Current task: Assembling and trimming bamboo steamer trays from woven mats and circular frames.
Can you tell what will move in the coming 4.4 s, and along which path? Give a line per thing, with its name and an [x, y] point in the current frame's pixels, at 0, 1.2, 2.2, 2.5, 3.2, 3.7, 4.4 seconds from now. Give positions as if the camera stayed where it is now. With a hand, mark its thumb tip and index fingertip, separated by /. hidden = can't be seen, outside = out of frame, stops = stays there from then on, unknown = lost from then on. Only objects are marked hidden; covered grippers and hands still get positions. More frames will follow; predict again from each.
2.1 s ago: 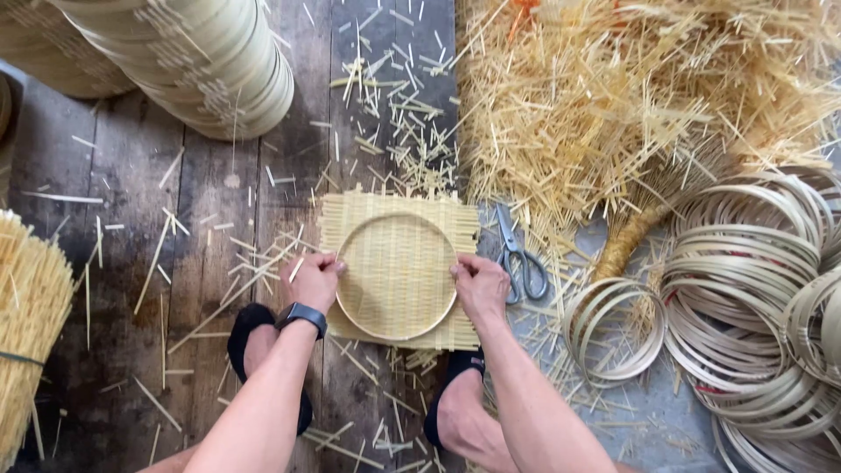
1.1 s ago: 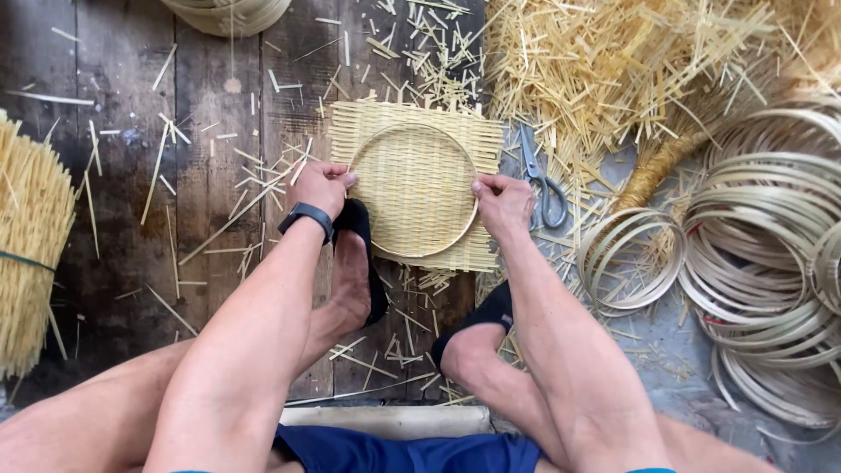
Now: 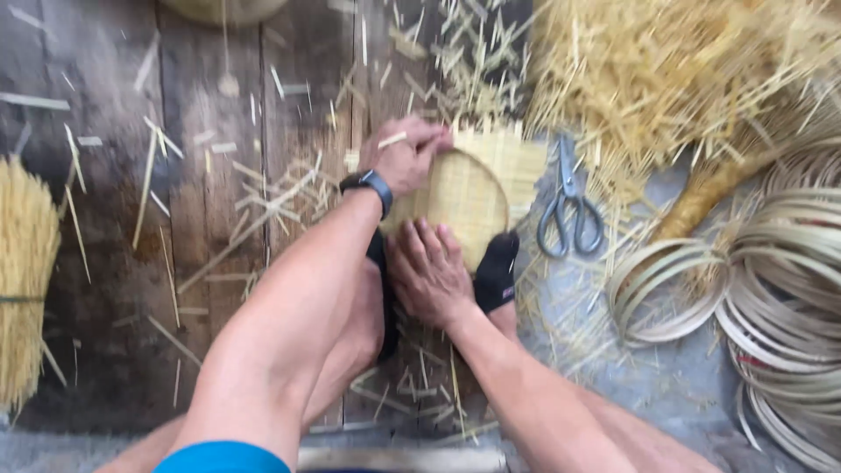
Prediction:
woven bamboo mat: [460, 200] [497, 229] [476, 232] [460, 221] [455, 227] [447, 227] [442, 216]
bamboo hoop: [444, 213] [450, 207] [427, 225] [431, 216] stops
round wooden mold with handle: hidden [450, 202] [430, 223] [434, 214] [430, 219] stops
gray metal scissors: [568, 204] [568, 204] [601, 235] [500, 244] [509, 231] [511, 215] [492, 205]
left hand: [447, 132]/[449, 128] [435, 242]/[457, 239] [437, 244]/[476, 199] [435, 235]/[453, 182] [463, 245]/[463, 202] [447, 258]/[466, 220] [447, 233]/[422, 173]
right hand: [394, 276]/[391, 236] [591, 270]/[589, 265] [563, 256]/[560, 260] [475, 259]/[482, 279] [528, 246]/[537, 247] [522, 224]/[544, 230] [517, 215]/[526, 221]

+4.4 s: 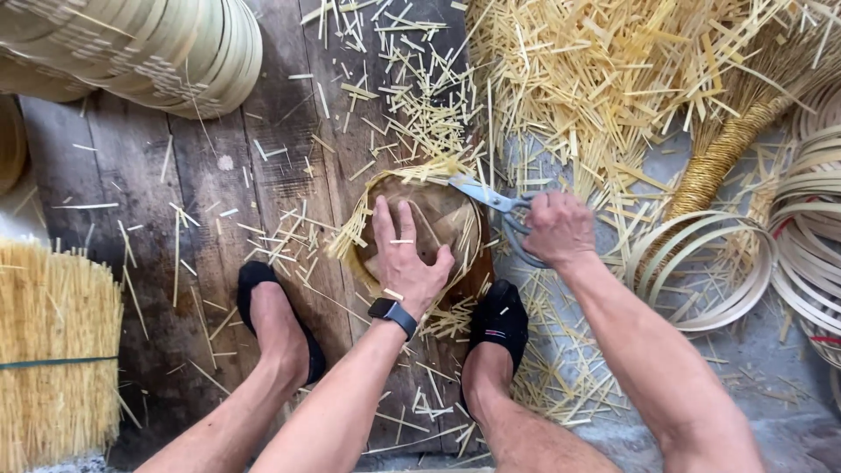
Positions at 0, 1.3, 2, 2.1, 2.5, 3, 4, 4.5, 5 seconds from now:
woven bamboo mat: [415, 234] [421, 239] [425, 233] [425, 236] [429, 243] [429, 243] [426, 256] [433, 256] hidden
bamboo hoop: [419, 235] [428, 241] [431, 241] [429, 243] [431, 252] [427, 248] [426, 256] [433, 256] [443, 259]
round wooden mold with handle: [420, 235] [430, 241] [431, 242] [429, 244] [432, 252] [427, 248] [426, 256] [433, 256] [443, 258]
gray metal scissors: [506, 206] [515, 210] [508, 211] [518, 211] [511, 213] [518, 210] [520, 199] [567, 185] [574, 262]
left hand: [446, 246]/[402, 195] [430, 271]/[440, 207] [460, 268]/[448, 234] [453, 276]/[447, 240] [441, 294]/[451, 258] [461, 284]/[445, 220] [433, 280]/[442, 225] [443, 295]/[465, 245] [535, 263]/[532, 208]
right hand: [535, 211]/[546, 216] [550, 219]/[561, 215] [540, 214]/[547, 212] [553, 213]/[564, 218] [557, 219]/[564, 223] [552, 219]/[561, 210] [538, 221]/[566, 216] [563, 200]/[599, 205] [585, 313]/[527, 307]

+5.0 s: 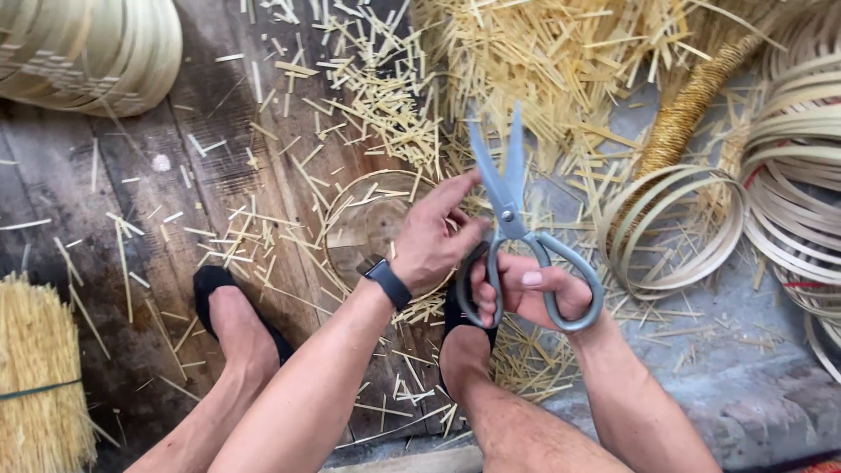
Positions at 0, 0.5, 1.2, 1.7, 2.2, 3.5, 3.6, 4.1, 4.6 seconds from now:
woven bamboo mat: hidden hidden hidden [397, 240] [406, 228] [393, 247] [387, 246] [382, 232] [366, 166]
bamboo hoop: [388, 236] [388, 236] [399, 242] [395, 241] [404, 231] [393, 251] [391, 252] [379, 235] [358, 171]
round wooden mold with handle: [384, 236] [384, 236] [402, 244] [395, 241] [404, 230] [399, 251] [402, 265] [547, 210] [535, 207]
gray metal scissors: [515, 230] [542, 212] [548, 208] stops
left hand: [484, 232]/[477, 174] [435, 138]/[424, 103] [436, 182]/[420, 172] [343, 218]/[335, 213] [357, 256]/[365, 251] [328, 234]/[348, 214] [337, 220]/[350, 226] [456, 265]/[426, 219] [328, 259]/[346, 227]
right hand: [534, 280]/[479, 279] [530, 254]/[564, 231] [456, 235]/[462, 234] [461, 238]/[465, 225] [457, 253]/[452, 247] [400, 284]/[404, 226] [410, 287]/[420, 229] [523, 218]/[556, 177] [517, 214]/[550, 169]

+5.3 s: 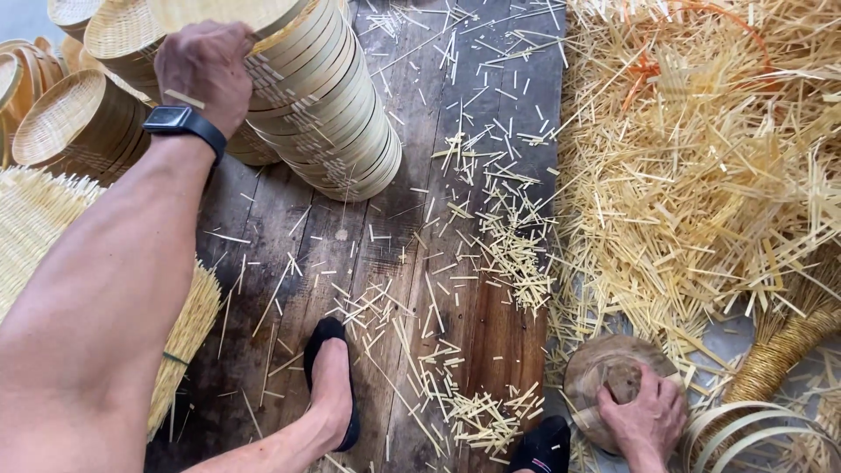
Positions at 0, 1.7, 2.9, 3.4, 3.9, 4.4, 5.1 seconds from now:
round wooden mold with handle: [622, 392] [452, 341] [452, 341] [452, 341] [452, 341] hidden hidden
tall stack of bamboo trays: [313, 99] [322, 153] [370, 106] [370, 106] [370, 106] [370, 106] hidden
woven bamboo mat: [46, 243] hidden hidden hidden outside [470, 364] [482, 349]
left hand: [240, 33]/[243, 42] [364, 231]/[297, 196] [380, 178]/[326, 145] unknown

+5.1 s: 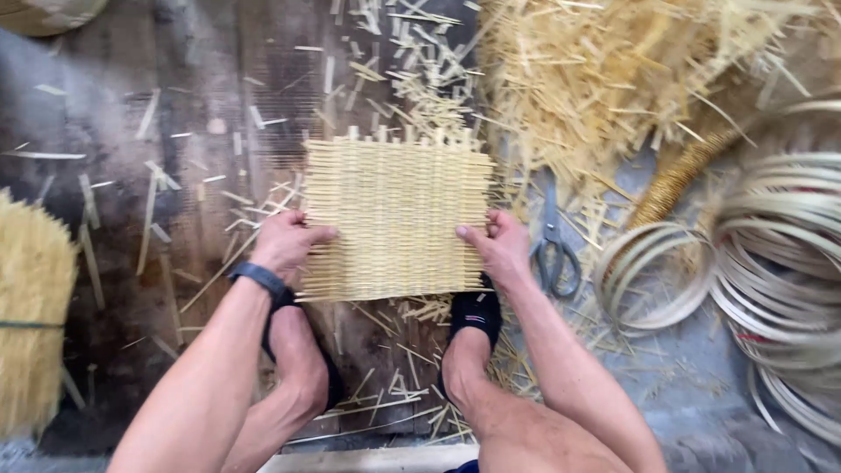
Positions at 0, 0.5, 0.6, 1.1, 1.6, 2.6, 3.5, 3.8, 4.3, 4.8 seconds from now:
bamboo hoop: hidden [668, 277] [689, 290] [533, 215] [482, 220] hidden hidden hidden hidden hidden
bamboo hoop: hidden hidden hidden hidden hidden hidden [687, 302] [700, 291] [535, 257] [450, 255]
small bunch of bamboo hoops: [653, 279] [653, 279] [653, 279] [653, 279] [653, 279] [653, 279] [693, 308] [710, 292] [571, 246] [645, 273]
left hand: [333, 233]/[326, 222] [305, 194]/[261, 175] [294, 185]/[248, 158] [418, 174]/[455, 184] [370, 185]/[403, 193] [405, 199]/[413, 188] [445, 220]/[454, 212] [455, 224]/[462, 218] [523, 253]/[543, 232] [553, 296]/[565, 290]
right hand: [462, 230]/[472, 216] [631, 308]/[637, 308] [653, 316]/[654, 316] [668, 270]/[641, 262] [619, 154]/[570, 188] [837, 119]/[792, 127] [696, 297]/[703, 295] [693, 320]/[699, 311] [583, 349]/[580, 337] [580, 351]/[580, 341]

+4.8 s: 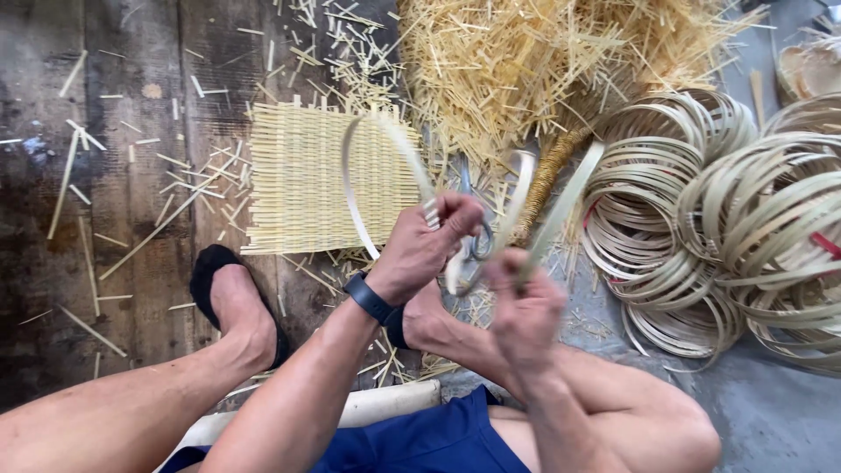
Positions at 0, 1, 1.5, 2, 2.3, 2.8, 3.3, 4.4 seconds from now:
bamboo hoop: [388, 191] [430, 262] [432, 269] [424, 251] [410, 217] [324, 180] [314, 174] [322, 186]
small bunch of bamboo hoops: [526, 217] [544, 255] stops
left hand: [470, 209]/[476, 213] [373, 165]/[384, 197] [371, 181]/[368, 203] [352, 170]/[367, 201] [324, 170]/[336, 198] [247, 154]/[241, 157] [244, 167]/[240, 157] [256, 193]/[247, 185]
right hand: [491, 265]/[489, 259] [521, 200]/[516, 239] [517, 205]/[513, 242] [513, 204]/[500, 231] [503, 189]/[490, 213] [390, 167]/[391, 161] [376, 173]/[376, 155] [381, 185]/[386, 178]

